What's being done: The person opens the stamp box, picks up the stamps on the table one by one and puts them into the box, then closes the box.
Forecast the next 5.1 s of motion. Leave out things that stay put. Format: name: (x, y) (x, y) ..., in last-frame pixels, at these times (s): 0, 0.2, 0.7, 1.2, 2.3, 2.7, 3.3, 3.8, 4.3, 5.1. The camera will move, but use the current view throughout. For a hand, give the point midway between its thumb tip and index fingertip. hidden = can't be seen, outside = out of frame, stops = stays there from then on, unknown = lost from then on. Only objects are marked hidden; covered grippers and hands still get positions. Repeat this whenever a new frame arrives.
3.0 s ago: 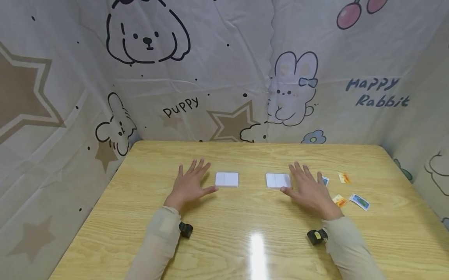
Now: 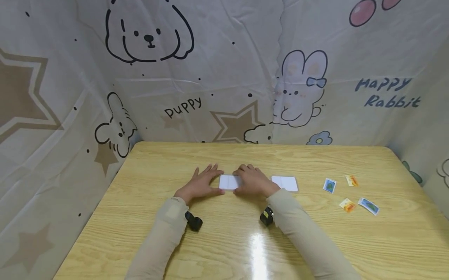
clear plastic box lid: (231, 181) (231, 181) (232, 181) (232, 196) (230, 217) (231, 218) (231, 218) (231, 218) hidden hidden
left hand: (224, 180) (223, 180) (223, 181) (222, 180) (222, 180) (222, 179) (239, 171) (259, 173) (270, 178) (275, 182)
right hand: (233, 181) (233, 181) (235, 182) (234, 196) (232, 216) (233, 211) (262, 185) (281, 179) stops

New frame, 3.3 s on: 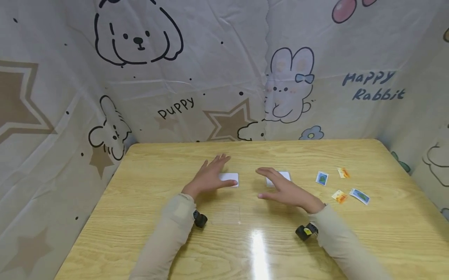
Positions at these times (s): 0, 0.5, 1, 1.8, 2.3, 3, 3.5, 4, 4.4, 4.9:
clear plastic box lid: (280, 177) (280, 177) (280, 177) (278, 178) (279, 178) (280, 181) (280, 201) (284, 215) stops
left hand: (233, 168) (253, 170) (264, 174) (269, 178) unknown
right hand: (256, 181) (274, 174) (276, 174) (277, 177) (277, 178) (280, 182) (282, 199) (285, 210) (285, 211) (289, 203)

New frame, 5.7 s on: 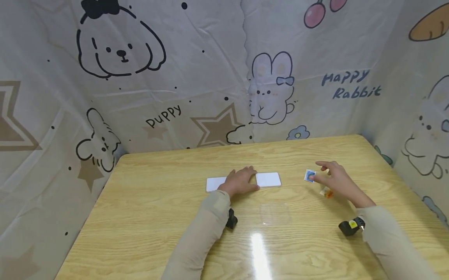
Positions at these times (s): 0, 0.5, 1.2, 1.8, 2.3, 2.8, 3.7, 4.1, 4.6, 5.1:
short blue-green stamp: (309, 176) (309, 176) (309, 176) (301, 173) (287, 173) (272, 178) (263, 179) stops
right hand: (309, 169) (310, 173) (308, 175) (301, 173) (287, 173) (272, 177) (264, 176) (263, 176) (270, 175) (294, 173)

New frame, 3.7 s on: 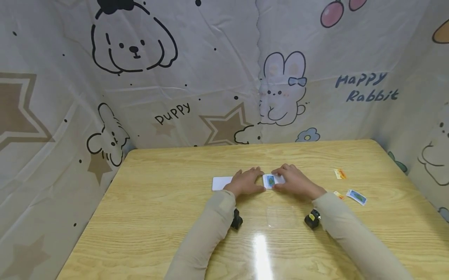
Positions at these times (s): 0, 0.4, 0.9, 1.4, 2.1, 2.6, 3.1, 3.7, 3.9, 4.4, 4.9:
long blue-green stamp: (356, 197) (356, 197) (356, 197) (356, 197) (356, 197) (358, 197) (359, 197) (357, 197) (356, 196) (352, 193) (326, 181)
right hand: (271, 178) (271, 178) (278, 177) (303, 176) (342, 186) (352, 192) (353, 195) (353, 196) (352, 196) (348, 193) (324, 181)

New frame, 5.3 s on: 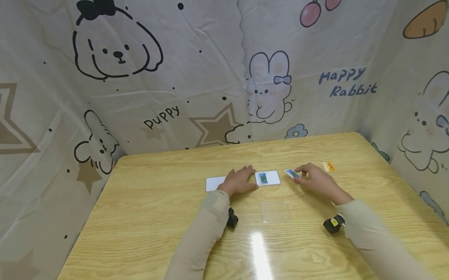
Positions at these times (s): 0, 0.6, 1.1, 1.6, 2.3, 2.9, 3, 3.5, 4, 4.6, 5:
long blue-green stamp: (293, 174) (279, 176) (276, 176) stops
right hand: (291, 174) (278, 176) (275, 177) (275, 176) (272, 177) (270, 175) (270, 175) (271, 176) (275, 173) (301, 173) (316, 178)

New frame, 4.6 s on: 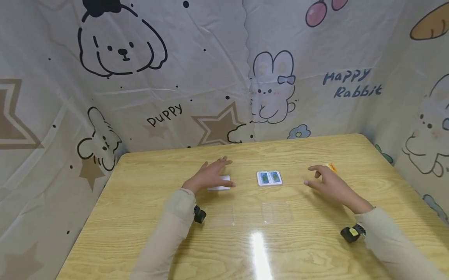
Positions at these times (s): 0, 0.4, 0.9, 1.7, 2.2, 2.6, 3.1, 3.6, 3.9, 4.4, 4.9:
yellow-orange stamp: (329, 189) (329, 189) (329, 189) (328, 192) (328, 191) (328, 191) (323, 188) (292, 178) (270, 176) (243, 176) (222, 179)
left hand: (233, 172) (220, 176) unknown
right hand: (304, 173) (318, 179) (325, 185) (328, 190) (326, 190) (325, 190) (318, 187) (290, 176) (269, 175) (242, 175) (222, 177)

